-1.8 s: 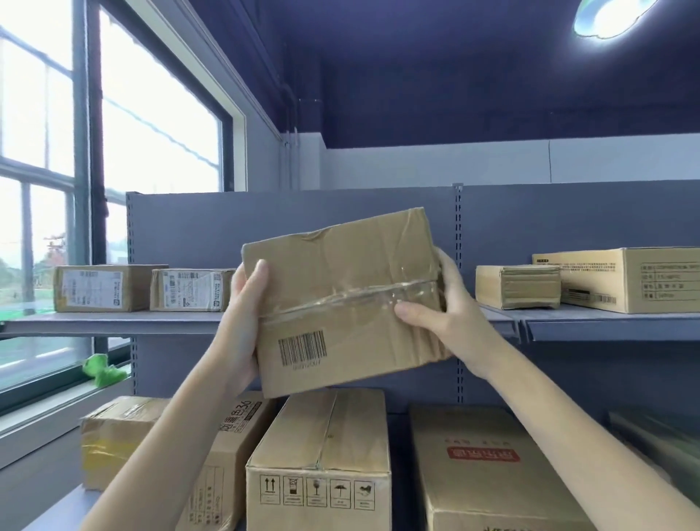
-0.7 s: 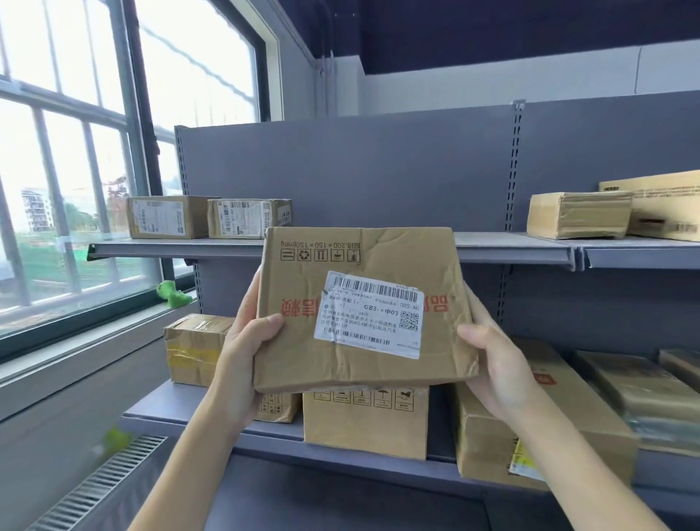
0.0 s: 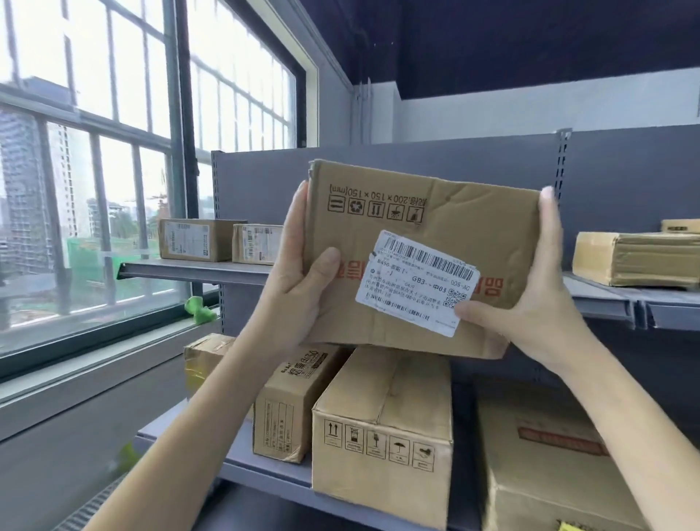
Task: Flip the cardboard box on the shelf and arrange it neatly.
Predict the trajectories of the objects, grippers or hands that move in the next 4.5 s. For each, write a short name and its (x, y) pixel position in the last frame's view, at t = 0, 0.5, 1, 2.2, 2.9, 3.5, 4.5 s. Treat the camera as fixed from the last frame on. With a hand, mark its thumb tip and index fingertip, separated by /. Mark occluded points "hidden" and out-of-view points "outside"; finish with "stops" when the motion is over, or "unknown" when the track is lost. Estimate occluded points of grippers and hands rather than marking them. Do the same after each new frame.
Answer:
dented cardboard box with red print: (421, 261) (388, 233) (374, 229) (373, 232) (361, 231) stops
small cardboard box with blue-and-white label: (638, 259) (638, 259) (638, 259) (638, 259) (638, 259) (630, 250) (560, 209)
left hand: (335, 248)/(310, 181) (332, 222)/(298, 172) (335, 230)/(315, 179) (350, 216)/(338, 182) (557, 231)/(541, 193) (631, 224)/(620, 238) (522, 208)/(554, 216)
right hand: (446, 308)/(539, 187) (396, 264)/(456, 168) (381, 251)/(419, 176) (386, 231)/(403, 178) (670, 241)/outside (691, 215)/(681, 231) (601, 199)/(602, 177)

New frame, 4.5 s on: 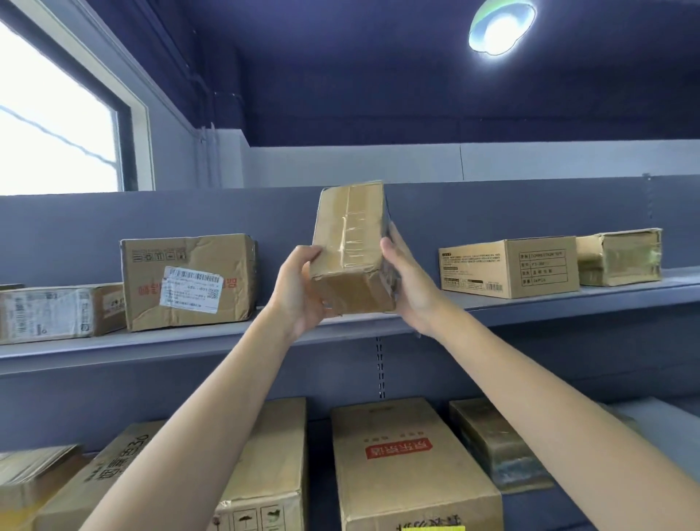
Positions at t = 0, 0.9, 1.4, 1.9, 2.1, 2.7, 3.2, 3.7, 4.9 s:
small cardboard box with blue-and-white label: (353, 249) (317, 251) (324, 252) (324, 273) (323, 288) (319, 284) (317, 284) (328, 283) (328, 283)
correction tape carton with black handwriting: (510, 267) (510, 267) (510, 267) (510, 267) (510, 267) (510, 267) (510, 267) (510, 267) (468, 274)
left hand: (319, 251)/(346, 255) (302, 262)/(303, 257) (302, 266)/(304, 268) (286, 273)/(258, 254) (277, 284)/(277, 245) (288, 278)/(292, 251) (293, 277)/(291, 257) (313, 274)/(309, 244) (436, 259)/(427, 256)
right hand: (367, 241)/(374, 223) (332, 267)/(348, 233) (354, 262)/(357, 226) (347, 268)/(339, 235) (346, 271)/(328, 255) (347, 267)/(331, 261) (341, 271)/(327, 258) (409, 265)/(407, 240) (501, 262)/(515, 257)

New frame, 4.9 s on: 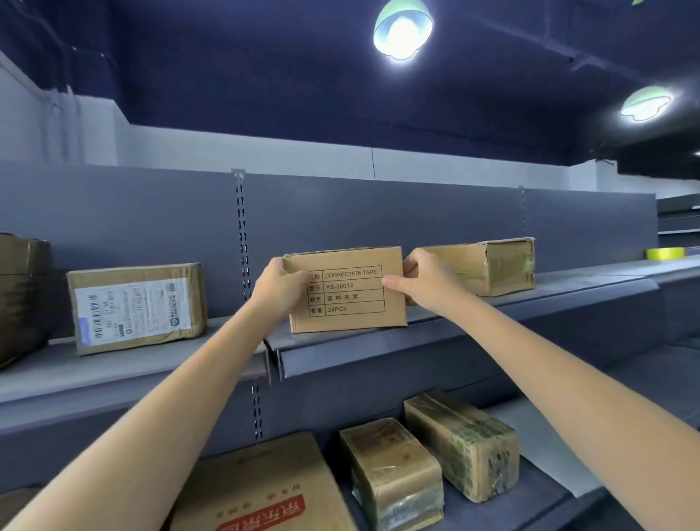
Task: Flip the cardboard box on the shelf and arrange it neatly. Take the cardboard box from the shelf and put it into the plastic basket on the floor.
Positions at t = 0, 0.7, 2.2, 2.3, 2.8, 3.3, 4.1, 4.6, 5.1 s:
correction tape carton with black handwriting: (347, 289) (331, 293) (336, 336) (340, 337) (354, 391) outside outside outside outside
left hand: (305, 271)/(297, 266) (288, 260)/(294, 282) (259, 322)/(256, 287) (257, 309)/(261, 261) (296, 517)/(266, 415) outside unknown
right hand: (380, 275)/(396, 269) (396, 238)/(371, 273) (498, 336)/(432, 299) (510, 346)/(438, 305) (569, 485)/(477, 407) outside/(443, 529) outside outside outside

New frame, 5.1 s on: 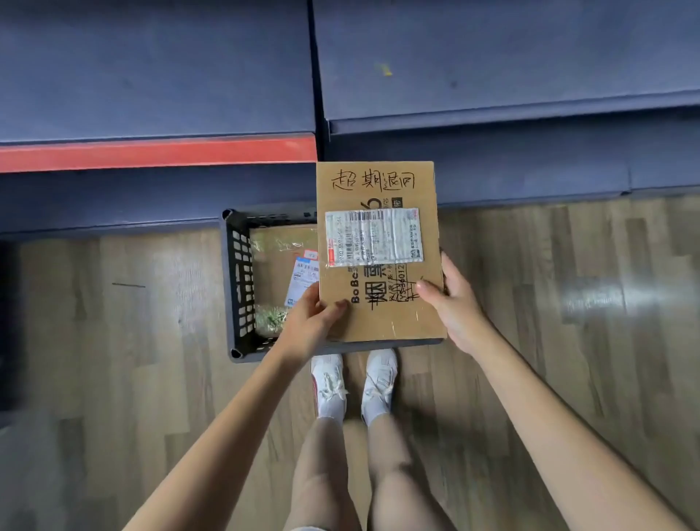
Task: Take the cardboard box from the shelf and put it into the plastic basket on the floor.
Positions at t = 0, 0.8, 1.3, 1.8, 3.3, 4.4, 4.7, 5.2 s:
correction tape carton with black handwriting: (380, 251) (374, 272) (358, 281) (380, 273) (368, 270) stops
left hand: (346, 301)/(341, 288) (350, 311)/(338, 287) (336, 318)/(328, 302) (359, 306)/(343, 281) (355, 297)/(353, 273) (366, 297)/(357, 264) (362, 294)/(357, 264) (358, 289)/(349, 249)
right hand: (413, 285)/(420, 249) (380, 304)/(417, 271) (371, 311)/(398, 280) (389, 305)/(417, 279) (383, 296)/(396, 269) (375, 303)/(386, 265) (376, 302)/(388, 264) (385, 294)/(399, 254)

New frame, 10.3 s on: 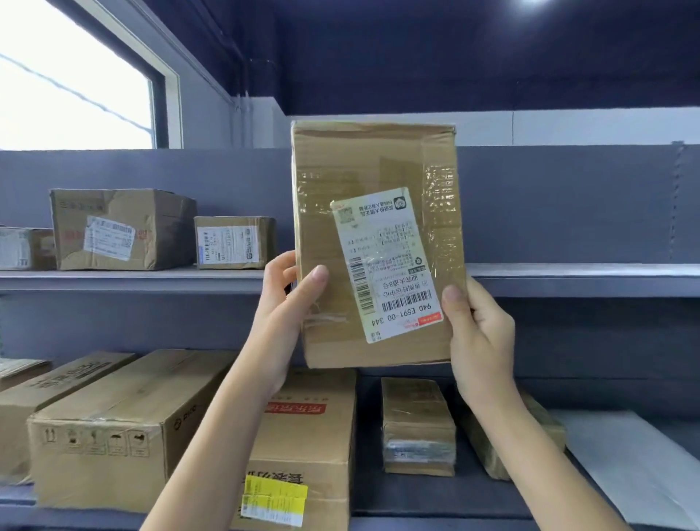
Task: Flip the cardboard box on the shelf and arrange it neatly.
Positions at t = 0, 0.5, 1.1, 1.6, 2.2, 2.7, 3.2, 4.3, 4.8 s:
plain cardboard box with glossy yellowish tape: (378, 245) (379, 322) (381, 340) (393, 333) (366, 339) (379, 209) (354, 194) (357, 229) (358, 234)
left hand: (330, 271)/(314, 250) (302, 257)/(300, 213) (303, 371)/(289, 317) (330, 407)/(262, 346) (337, 367)/(332, 337) (316, 258)/(320, 227) (331, 253)/(322, 231) (318, 240)/(311, 178) (323, 255)/(322, 185)
right hand: (446, 283)/(431, 263) (468, 303)/(444, 277) (488, 370)/(483, 326) (463, 349)/(460, 322) (433, 305)/(425, 277) (404, 248)/(450, 183) (376, 204)/(379, 138) (375, 209)/(345, 171) (360, 241)/(351, 181)

